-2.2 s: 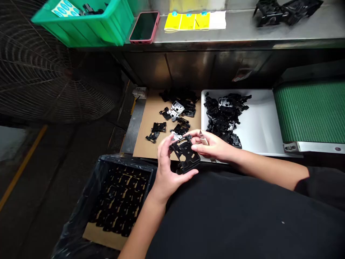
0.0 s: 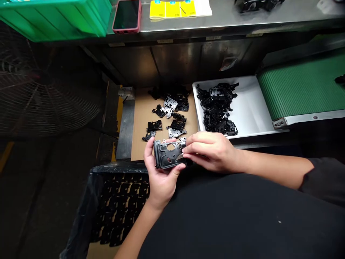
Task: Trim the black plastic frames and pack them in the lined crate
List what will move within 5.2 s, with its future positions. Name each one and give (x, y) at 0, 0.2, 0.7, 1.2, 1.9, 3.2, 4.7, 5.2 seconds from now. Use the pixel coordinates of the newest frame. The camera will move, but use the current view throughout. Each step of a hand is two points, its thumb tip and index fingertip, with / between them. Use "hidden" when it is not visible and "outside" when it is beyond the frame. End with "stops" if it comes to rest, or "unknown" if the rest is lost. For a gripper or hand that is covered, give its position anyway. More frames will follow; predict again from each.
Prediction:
black plastic frame: (170, 153) (168, 154) (169, 157) (175, 161) (188, 159) (210, 126) (228, 130) (228, 129)
small metal trimming knife: (183, 154) (181, 156) (182, 157) (208, 149) (212, 135) (247, 124) (257, 113) (258, 114)
left hand: (184, 162)/(153, 138) (183, 163)/(152, 139) (184, 166)/(150, 142) (181, 174)/(155, 138) (200, 180)/(164, 139) (219, 144)/(190, 113) (226, 133)/(214, 127) (227, 134)/(214, 126)
right hand: (187, 157)/(186, 156) (186, 158)/(186, 158) (187, 160)/(186, 160) (195, 164)/(184, 147) (201, 155)/(187, 129) (229, 137)/(225, 127) (245, 132)/(242, 124) (248, 133)/(243, 125)

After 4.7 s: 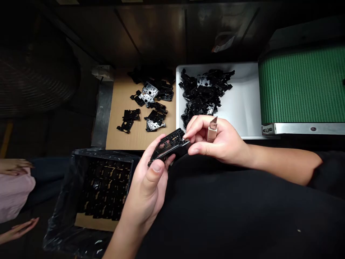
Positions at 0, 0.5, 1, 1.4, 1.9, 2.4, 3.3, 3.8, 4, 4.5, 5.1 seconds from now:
black plastic frame: (170, 147) (169, 147) (162, 152) (157, 155) (143, 154) (133, 164) outside outside outside (67, 214) (106, 174)
small metal trimming knife: (212, 129) (212, 131) (212, 147) (212, 142) (204, 142) (199, 145) (98, 240) outside (74, 257) (126, 207) (171, 165)
left hand: (157, 155)/(166, 135) (157, 157)/(166, 135) (175, 174)/(127, 135) (174, 189)/(138, 152) (165, 185)/(100, 145) (160, 191)/(88, 152) outside outside outside (94, 239)/(20, 200) (130, 203)/(63, 158)
right hand: (186, 156)/(191, 141) (185, 160)/(191, 143) (191, 167)/(184, 156) (187, 168)/(177, 153) (179, 166)/(169, 151) (171, 178)/(165, 160) outside/(63, 254) outside outside (103, 227)/(97, 215) (143, 189)/(139, 176)

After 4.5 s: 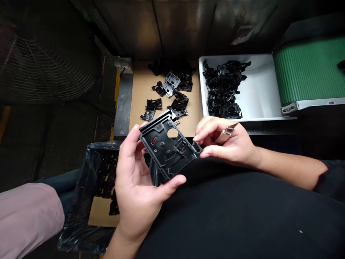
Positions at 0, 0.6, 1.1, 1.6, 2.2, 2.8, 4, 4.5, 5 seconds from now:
black plastic frame: (168, 147) (197, 115) (201, 113) (199, 113) (195, 114) (189, 113) (155, 167) (93, 221) (71, 248)
small metal trimming knife: (226, 132) (252, 104) (256, 99) (256, 99) (253, 99) (249, 96) hidden (139, 188) (117, 224)
left hand: (185, 174)/(138, 128) (211, 144)/(175, 92) (217, 145)/(175, 90) (216, 147)/(172, 93) (211, 147)/(159, 93) (212, 148)/(152, 94) (180, 183)/(118, 156) (132, 241)/(41, 226) outside/(19, 254)
right hand: (198, 158)/(197, 145) (223, 130)/(224, 115) (231, 128)/(229, 112) (232, 129)/(228, 113) (229, 130)/(225, 113) (226, 128)/(221, 112) (135, 161)/(142, 149) (123, 213)/(127, 207) (101, 257)/(102, 239)

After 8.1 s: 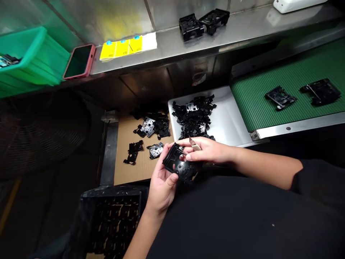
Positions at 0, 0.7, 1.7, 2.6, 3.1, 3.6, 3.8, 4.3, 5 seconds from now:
black plastic frame: (180, 163) (173, 172) (177, 182) (181, 173) (172, 166) (179, 155) (179, 157) (178, 166) (182, 180)
small metal trimming knife: (190, 152) (187, 172) (190, 185) (217, 153) (212, 159) (211, 147) (211, 147) (217, 166) (223, 174)
left hand: (176, 172)/(168, 147) (183, 187)/(157, 158) (194, 206)/(160, 161) (197, 198)/(160, 153) (188, 188)/(153, 149) (175, 158)/(175, 147) (176, 161)/(177, 149) (194, 188)/(159, 150) (198, 216)/(154, 163)

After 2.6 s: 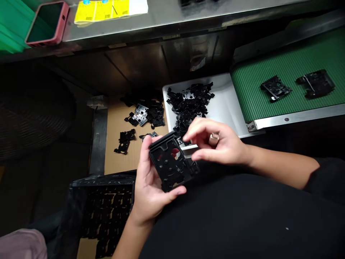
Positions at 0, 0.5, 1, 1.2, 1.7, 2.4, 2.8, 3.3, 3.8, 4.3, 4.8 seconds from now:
black plastic frame: (172, 161) (161, 154) (171, 142) (170, 144) (169, 154) (173, 168) (170, 174) (171, 176) (170, 175) (162, 170) (151, 169)
small metal trimming knife: (214, 139) (207, 145) (207, 132) (206, 133) (212, 155) (218, 162) (219, 166) (221, 169) (219, 167) (219, 160) (208, 155)
left hand: (188, 188)/(149, 138) (179, 177)/(141, 134) (166, 145)/(167, 134) (167, 148)/(169, 136) (186, 177)/(148, 137) (189, 206)/(142, 150) (194, 210)/(139, 161) (196, 212)/(156, 181) (192, 217)/(141, 153) (187, 200)/(132, 154) (179, 202)/(119, 156)
right hand: (191, 166)/(184, 143) (187, 170)/(177, 149) (180, 146)/(185, 140) (181, 148)/(187, 142) (192, 167)/(185, 157) (198, 185)/(191, 167) (199, 187)/(191, 173) (199, 188)/(192, 175) (198, 192)/(191, 173) (193, 183)/(189, 168) (183, 184)/(179, 168)

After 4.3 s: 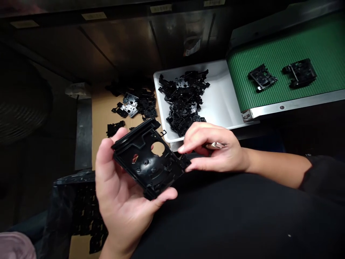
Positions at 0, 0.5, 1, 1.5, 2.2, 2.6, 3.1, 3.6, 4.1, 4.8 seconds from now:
black plastic frame: (149, 159) (135, 159) (75, 195) outside outside outside outside outside outside outside
small metal trimming knife: (216, 145) (203, 140) (157, 158) (106, 197) outside outside outside outside outside (76, 239)
left hand: (179, 192)/(108, 140) (170, 195)/(91, 143) (124, 223)/(12, 190) outside outside outside outside outside outside outside
right hand: (186, 173)/(182, 156) (175, 174)/(169, 156) (130, 200)/(121, 182) (73, 251)/(61, 230) outside outside outside outside outside outside/(51, 255)

